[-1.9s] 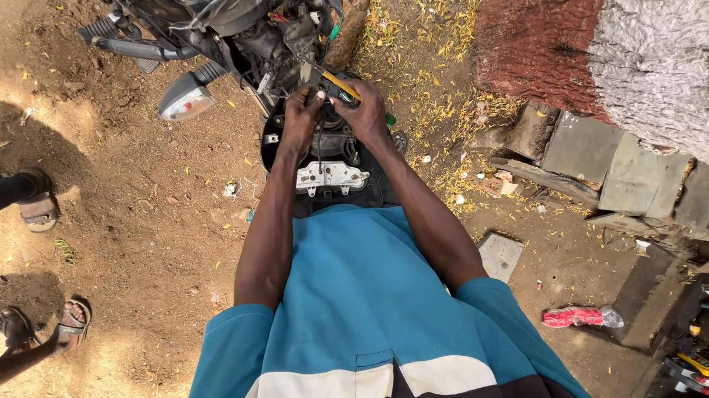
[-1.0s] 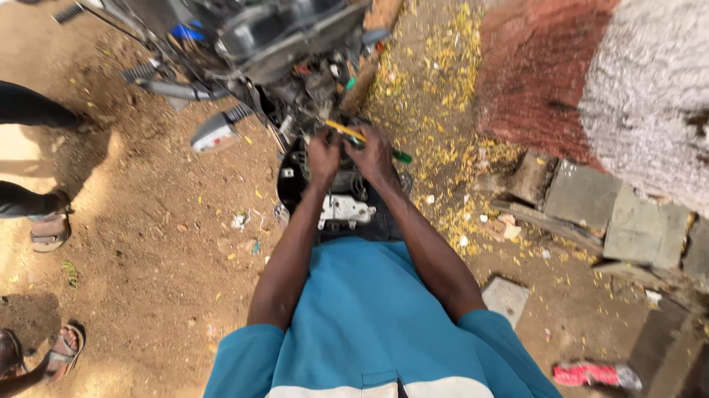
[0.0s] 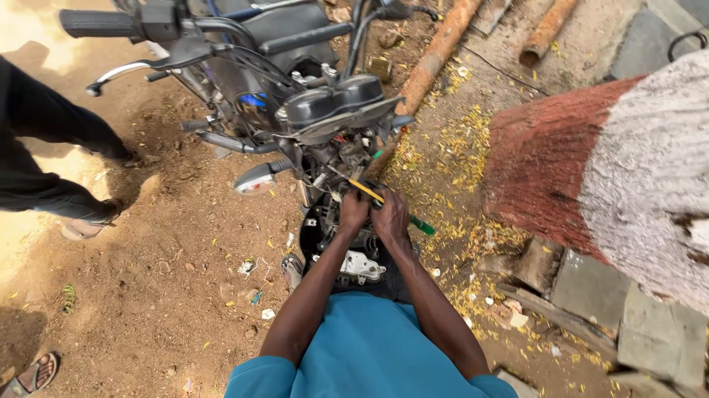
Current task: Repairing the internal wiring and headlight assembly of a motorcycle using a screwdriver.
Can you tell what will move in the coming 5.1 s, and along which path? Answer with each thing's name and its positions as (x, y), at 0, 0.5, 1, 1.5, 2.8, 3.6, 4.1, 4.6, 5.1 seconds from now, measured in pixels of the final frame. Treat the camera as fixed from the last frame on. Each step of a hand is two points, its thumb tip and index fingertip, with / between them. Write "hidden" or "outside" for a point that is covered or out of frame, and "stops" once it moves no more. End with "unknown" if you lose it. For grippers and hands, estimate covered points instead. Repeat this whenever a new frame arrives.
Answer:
yellow screwdriver with green handle: (377, 198) (377, 195) (379, 197) (381, 199) (387, 193) (389, 189) (394, 181) (395, 178) (402, 163)
small wired bulb socket connector: hidden hidden hidden hidden hidden (372, 195) (376, 191) (382, 182) (385, 172)
left hand: (367, 193)/(365, 192) (366, 193)/(365, 191) (365, 191)/(364, 191) (365, 193)/(364, 192) (367, 185)/(364, 191) (369, 189)/(370, 196) (371, 182)/(375, 191) (377, 173)/(381, 182) (372, 169)/(378, 176)
right hand: (373, 205)/(378, 193) (379, 206)/(381, 192) (380, 207)/(381, 194) (377, 205)/(383, 194) (374, 199)/(386, 191) (376, 198)/(385, 191) (381, 193)/(382, 187) (387, 181)/(386, 191) (392, 165)/(391, 175)

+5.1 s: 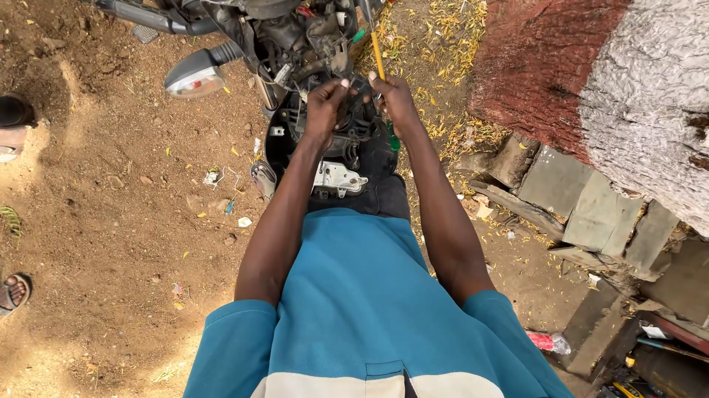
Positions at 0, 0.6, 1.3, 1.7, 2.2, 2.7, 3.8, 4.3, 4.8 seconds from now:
left hand: (343, 81)/(351, 90) (347, 79)/(350, 82) (362, 87)/(357, 78) (368, 98)/(364, 78) (368, 95)/(364, 75) (368, 88)/(364, 78) (362, 61)/(365, 72) (361, 47)/(366, 63) (356, 44)/(364, 63)
right hand: (370, 75)/(367, 88) (368, 66)/(365, 72) (373, 67)/(374, 65) (373, 76)/(369, 72) (371, 77)/(367, 73) (373, 81)/(368, 72) (364, 74)/(363, 78) (367, 62)/(363, 67) (367, 62)/(367, 69)

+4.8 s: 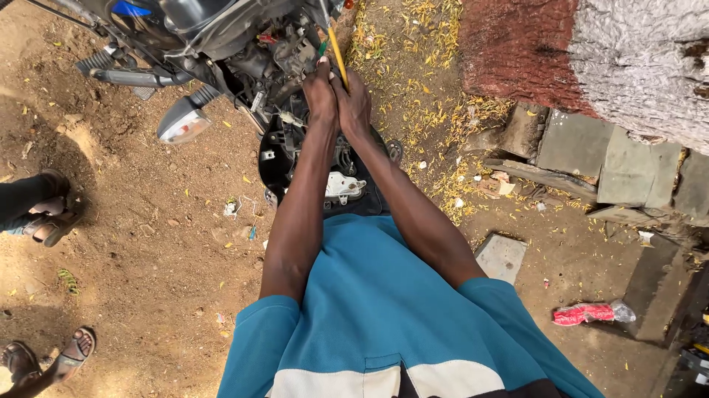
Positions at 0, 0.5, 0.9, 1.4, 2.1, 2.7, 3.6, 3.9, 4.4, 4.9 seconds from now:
yellow screwdriver with green handle: (342, 71) (342, 68) (341, 72) (357, 74) (368, 91) (368, 92) (365, 100) (365, 99) (362, 94) (361, 91)
small wired bulb socket connector: hidden hidden hidden (345, 72) (349, 92) (349, 93) (348, 95) (348, 95) (343, 98) (341, 95)
left hand: (322, 60)/(335, 75) (323, 58)/(338, 63) (324, 58)/(336, 68) (315, 58)/(340, 60) (294, 86)/(314, 83) (278, 75)/(318, 74) (299, 89)/(303, 88) (315, 105)/(305, 94) (340, 104)/(340, 96) (297, 89)/(325, 87)
right hand: (334, 75)/(338, 80) (333, 74)/(344, 64) (336, 78)/(344, 68) (344, 85)/(342, 74) (352, 99)/(350, 84) (355, 94)/(352, 86) (355, 102)/(348, 88) (354, 104)/(347, 88) (348, 103)/(344, 90) (347, 98)/(344, 89)

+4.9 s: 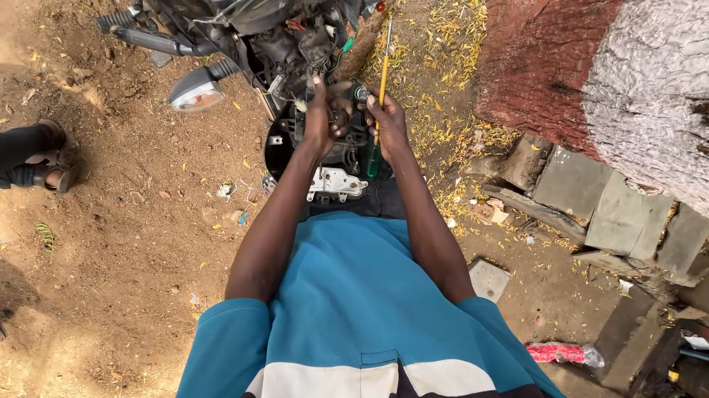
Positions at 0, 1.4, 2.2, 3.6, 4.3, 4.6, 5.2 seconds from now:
yellow screwdriver with green handle: (382, 93) (370, 96) (366, 88) (374, 114) (370, 121) (360, 151) (376, 119)
small wired bulb socket connector: (361, 94) (351, 101) (349, 97) (358, 110) (360, 103) (362, 103) (366, 103)
left hand: (320, 82)/(347, 83) (328, 87)/(330, 103) (347, 93)/(349, 99) (356, 104)/(356, 107) (362, 93)/(355, 93) (473, 103)/(452, 74) (589, 226)/(572, 221)
right hand: (367, 98)/(365, 88) (356, 107)/(358, 92) (354, 94)/(355, 95) (363, 114)/(361, 111) (362, 107)/(361, 108) (364, 105)/(361, 103) (369, 104)/(372, 108)

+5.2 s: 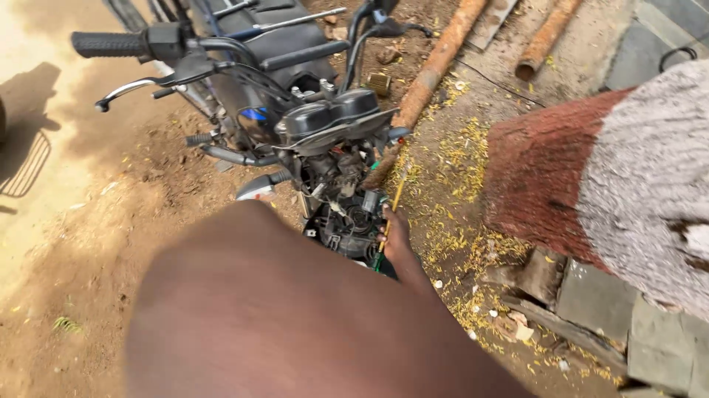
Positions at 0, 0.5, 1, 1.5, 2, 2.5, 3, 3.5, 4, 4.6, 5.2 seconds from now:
yellow screwdriver with green handle: (390, 219) (398, 199) (387, 217) (380, 209) (378, 213) (374, 222) (375, 226) (380, 216) (384, 219) (389, 217) (418, 222)
small wired bulb socket connector: (382, 206) (382, 207) (375, 203) (368, 198) (365, 201) (363, 205) (363, 209) (367, 204) (370, 204) (373, 213) (413, 210)
left hand: (534, 291)/(521, 287) (479, 276)/(473, 267) (380, 204)/(379, 186) (368, 204)/(361, 197) (361, 207)/(359, 208) (363, 211)/(358, 211) (362, 215)/(358, 217) (361, 207)/(359, 211) (359, 201)/(360, 207) (361, 210)/(364, 215) (317, 196)/(321, 198)
right hand: (385, 206)/(387, 211) (380, 206)/(383, 210) (372, 209)/(373, 208) (367, 205)/(369, 203) (367, 210)/(368, 208) (368, 215)/(368, 214) (367, 219)/(366, 219) (369, 209)/(369, 212) (375, 211)/(374, 213) (373, 222)/(381, 212) (410, 216)/(412, 213)

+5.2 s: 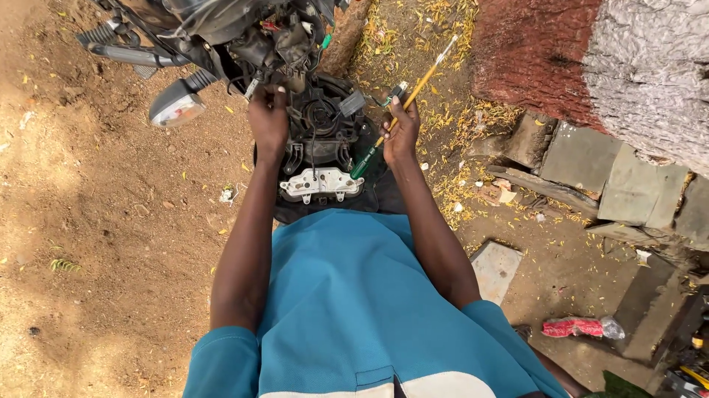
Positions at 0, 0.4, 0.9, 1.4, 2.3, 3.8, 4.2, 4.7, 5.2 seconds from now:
yellow screwdriver with green handle: (404, 106) (406, 108) (405, 109) (404, 108) (403, 104) (400, 102) (411, 101) (350, 106) (392, 127)
small wired bulb socket connector: (398, 92) (400, 93) (401, 93) (400, 93) (395, 93) (389, 91) (401, 83) (336, 112) (370, 123)
left hand: (279, 92)/(284, 94) (276, 91)/(280, 93) (316, 86)/(309, 78) (300, 81)/(295, 75) (314, 56)/(328, 75) (309, 65)/(307, 69) (303, 95)/(291, 82) (335, 118)/(332, 90) (324, 163)/(343, 131)
right hand: (395, 100)/(396, 96) (399, 100)/(400, 94) (398, 100)/(398, 94) (399, 98)/(398, 93) (394, 99)/(393, 94) (387, 102)/(392, 91) (401, 91)/(406, 84) (351, 118)/(347, 106) (373, 130)/(368, 130)

